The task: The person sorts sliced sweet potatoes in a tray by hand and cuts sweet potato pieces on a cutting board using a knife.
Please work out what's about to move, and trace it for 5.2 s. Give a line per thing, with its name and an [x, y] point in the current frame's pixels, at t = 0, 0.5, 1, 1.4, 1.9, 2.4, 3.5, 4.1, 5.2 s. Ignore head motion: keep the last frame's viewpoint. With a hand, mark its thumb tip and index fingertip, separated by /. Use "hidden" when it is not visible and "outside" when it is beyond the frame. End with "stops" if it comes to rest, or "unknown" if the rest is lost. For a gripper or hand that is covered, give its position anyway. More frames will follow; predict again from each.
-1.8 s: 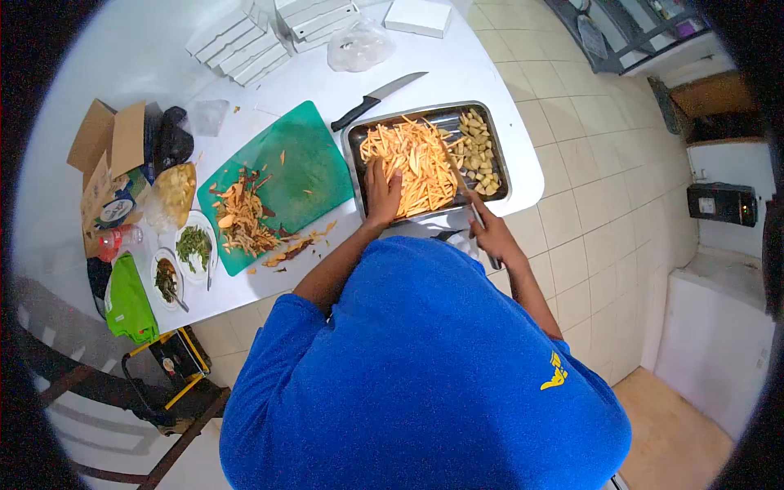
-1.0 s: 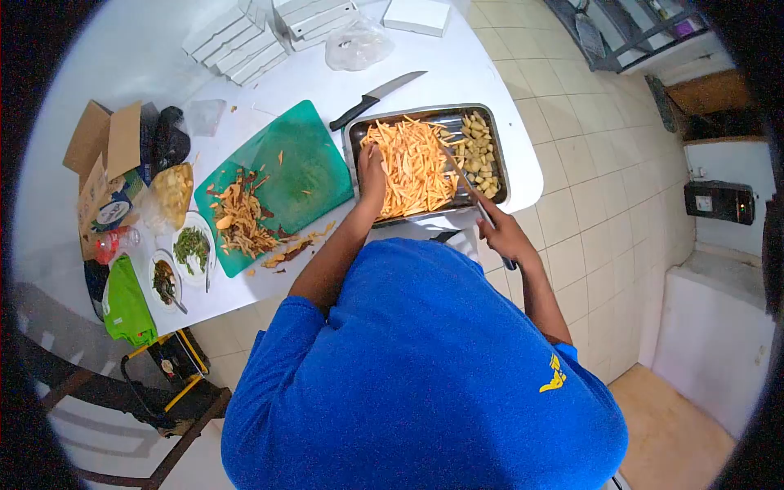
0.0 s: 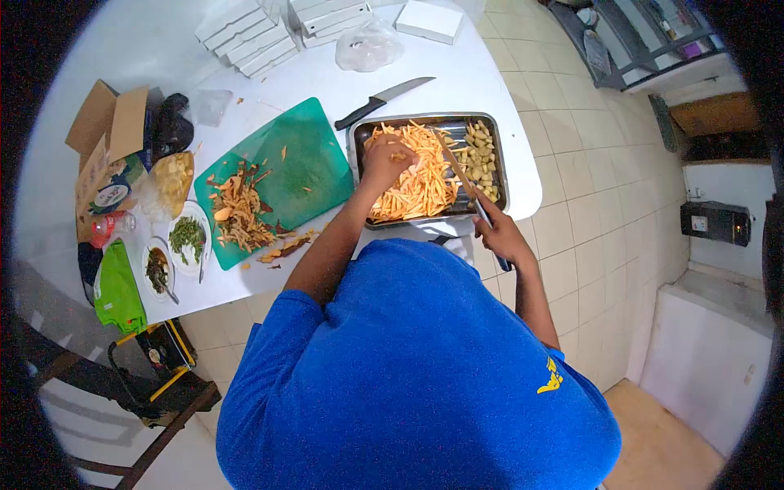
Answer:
large chef's knife: [475, 201] [432, 175] [363, 183] [413, 177] [489, 169] [488, 178] [366, 181] [360, 183] [351, 187]
left hand: [414, 161]/[409, 156] [313, 159]/[315, 161] [327, 174]/[318, 167] [319, 164]/[318, 168] [394, 152]/[389, 148] [386, 155]/[383, 152] [334, 165]/[320, 153] [328, 161]/[309, 146] [324, 165]/[306, 151]
right hand: [475, 219]/[476, 187] [440, 201]/[436, 169] [369, 196]/[354, 169] [422, 196]/[416, 164] [488, 192]/[496, 164] [486, 201]/[494, 170] [373, 193]/[359, 165] [367, 199]/[357, 171] [358, 199]/[346, 174]

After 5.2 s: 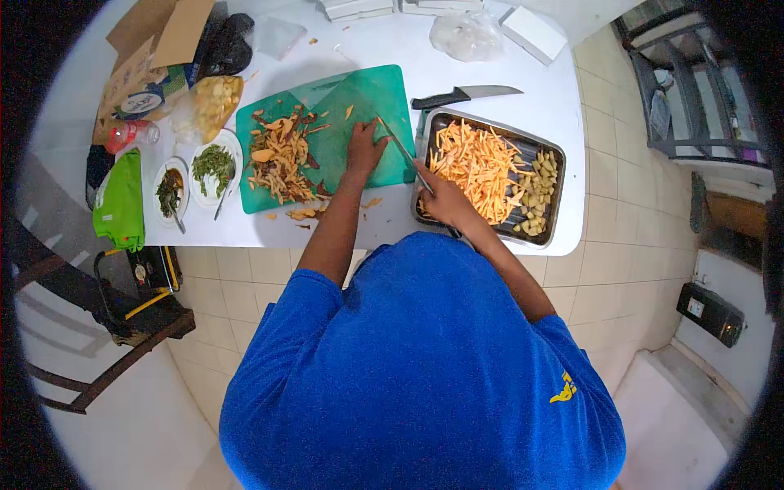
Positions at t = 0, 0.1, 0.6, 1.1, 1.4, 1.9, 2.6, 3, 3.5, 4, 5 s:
large chef's knife: [418, 175] [418, 176] [413, 163] [415, 167] [416, 162] [414, 167] [406, 174] [396, 185] [387, 196] [543, 213] [557, 167]
left hand: [389, 140]/[375, 119] [388, 140]/[376, 119] [387, 141]/[377, 119] [382, 138]/[378, 120] [383, 97]/[364, 87] [392, 105]/[369, 89] [356, 115]/[359, 107] [342, 183]/[344, 168] [341, 224]/[331, 212] [382, 127]/[370, 120] [457, 140]/[448, 133]
right hand: [422, 190]/[416, 160] [421, 190]/[415, 160] [423, 191]/[415, 155] [423, 191]/[416, 160] [427, 192]/[419, 161] [419, 192]/[416, 165] [408, 204]/[413, 170] [386, 207]/[396, 176] [387, 212]/[395, 189] [544, 245]/[551, 217] [558, 198]/[566, 171]

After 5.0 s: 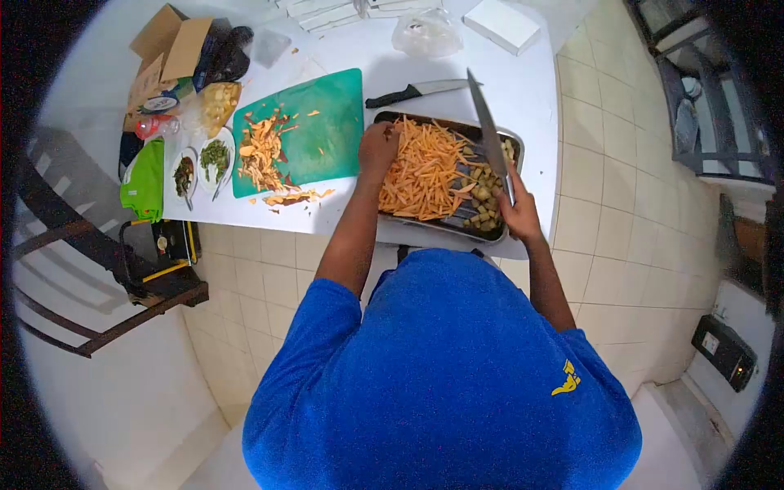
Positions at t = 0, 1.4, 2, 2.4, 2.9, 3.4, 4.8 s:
large chef's knife: [497, 157] [493, 163] [490, 168] [492, 182] [516, 178] [490, 152] [359, 183]
metal tray of sliced sweet potatoes: [446, 174] [446, 174] [446, 174] [446, 174] [440, 167] [430, 170] [413, 169]
long sweet potato strip: hidden [277, 117] [256, 151] hidden hidden hidden hidden
left hand: [396, 134]/[389, 128] [279, 126]/[285, 122] [251, 164]/[263, 148] [412, 180]/[401, 154] [420, 171]/[414, 143] [410, 176]/[397, 151] [304, 163]/[307, 162]
right hand: [498, 192]/[510, 161] [493, 197]/[505, 169] [491, 202]/[502, 172] [489, 218]/[502, 189] [501, 194]/[518, 185] [487, 177]/[496, 165] [374, 213]/[373, 185]

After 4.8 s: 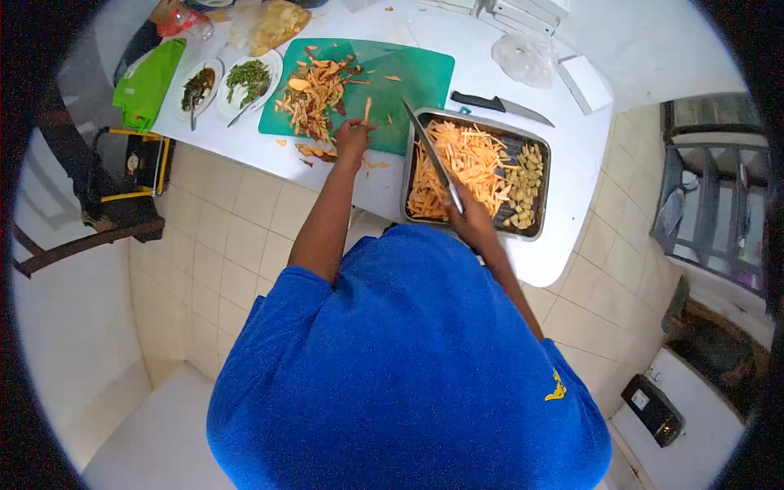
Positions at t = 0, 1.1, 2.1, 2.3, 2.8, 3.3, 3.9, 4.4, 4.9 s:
large chef's knife: [441, 169] [402, 138] [506, 181] [504, 192] [516, 183] [511, 191] [510, 196] [516, 212] [538, 216]
sweet potato strip: [368, 110] [371, 109] [425, 147] hidden hidden hidden hidden hidden hidden
left hand: [368, 123]/[368, 124] [373, 101]/[378, 96] [429, 151]/[435, 136] [428, 168]/[431, 162] [436, 168]/[438, 162] [437, 151]/[436, 149] [467, 176]/[483, 148] [473, 168]/[482, 148] [458, 161]/[477, 142]
right hand: [447, 202]/[453, 176] [396, 161]/[418, 136] [493, 199]/[519, 188] [489, 212]/[515, 201] [506, 202]/[529, 186] [501, 210]/[525, 195] [498, 217]/[521, 203] [502, 228]/[526, 218] [519, 231]/[543, 222]

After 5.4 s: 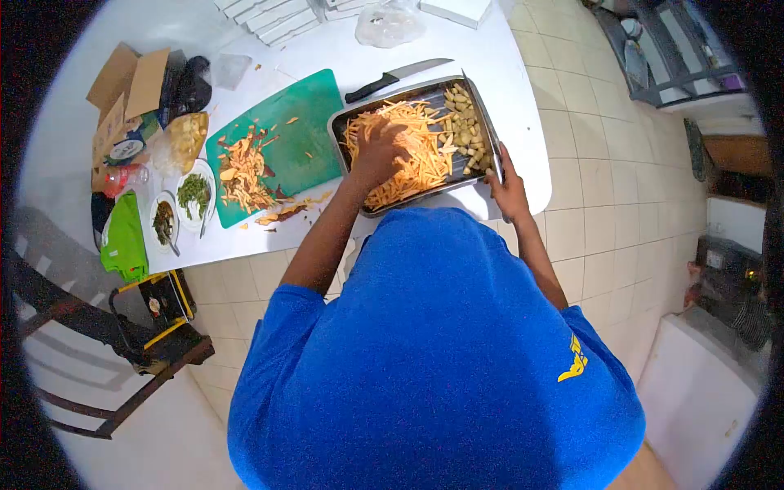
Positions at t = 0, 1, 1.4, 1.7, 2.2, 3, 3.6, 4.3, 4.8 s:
large chef's knife: [492, 143] [417, 148] [323, 179] [306, 178] [305, 179] [310, 178] [314, 178] [320, 201] [415, 197]
short sweet potato piece: hidden [318, 152] [293, 150] [295, 149] [294, 150] [293, 150] [295, 152] [291, 149] [304, 151]
left hand: [401, 168]/[400, 162] [321, 162]/[319, 160] [303, 158]/[304, 156] [295, 161]/[285, 149] [294, 159]/[287, 146] [291, 161]/[283, 149] [287, 168]/[287, 142] [281, 152]/[276, 137] [298, 146]/[295, 143]
right hand: [488, 172]/[503, 143] [425, 181]/[434, 146] [338, 206]/[333, 177] [323, 205]/[311, 177] [320, 204]/[308, 178] [327, 203]/[313, 178] [330, 203]/[315, 175] [325, 218]/[327, 192] [406, 236]/[425, 209]

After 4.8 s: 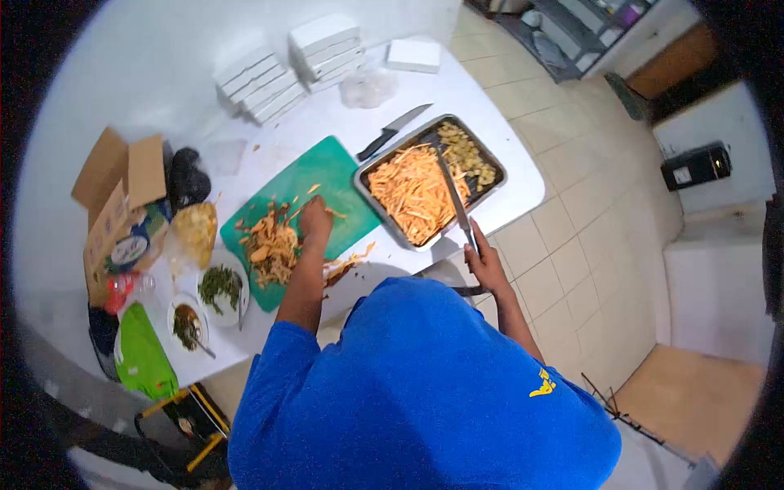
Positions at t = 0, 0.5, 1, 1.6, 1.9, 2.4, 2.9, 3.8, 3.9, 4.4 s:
large chef's knife: [462, 214] [518, 184] [506, 170] [509, 176] [512, 182] [515, 191] stops
left hand: [327, 211]/[323, 208] [329, 219]/[321, 217] [342, 208]/[340, 212] [415, 191]/[406, 192] [389, 204]/[376, 207] [342, 223]/[332, 211] [342, 222]/[342, 215] [412, 311]/[406, 307] [427, 334]/[420, 330] [402, 312]/[396, 308]
right hand: [466, 247]/[472, 221] [517, 207]/[528, 184] [519, 195]/[517, 168] [511, 182]/[508, 153] [512, 186]/[510, 156] [519, 189]/[523, 163] [507, 192]/[513, 166] [387, 114]/[380, 106] [391, 121]/[384, 116] [385, 84]/[374, 78]

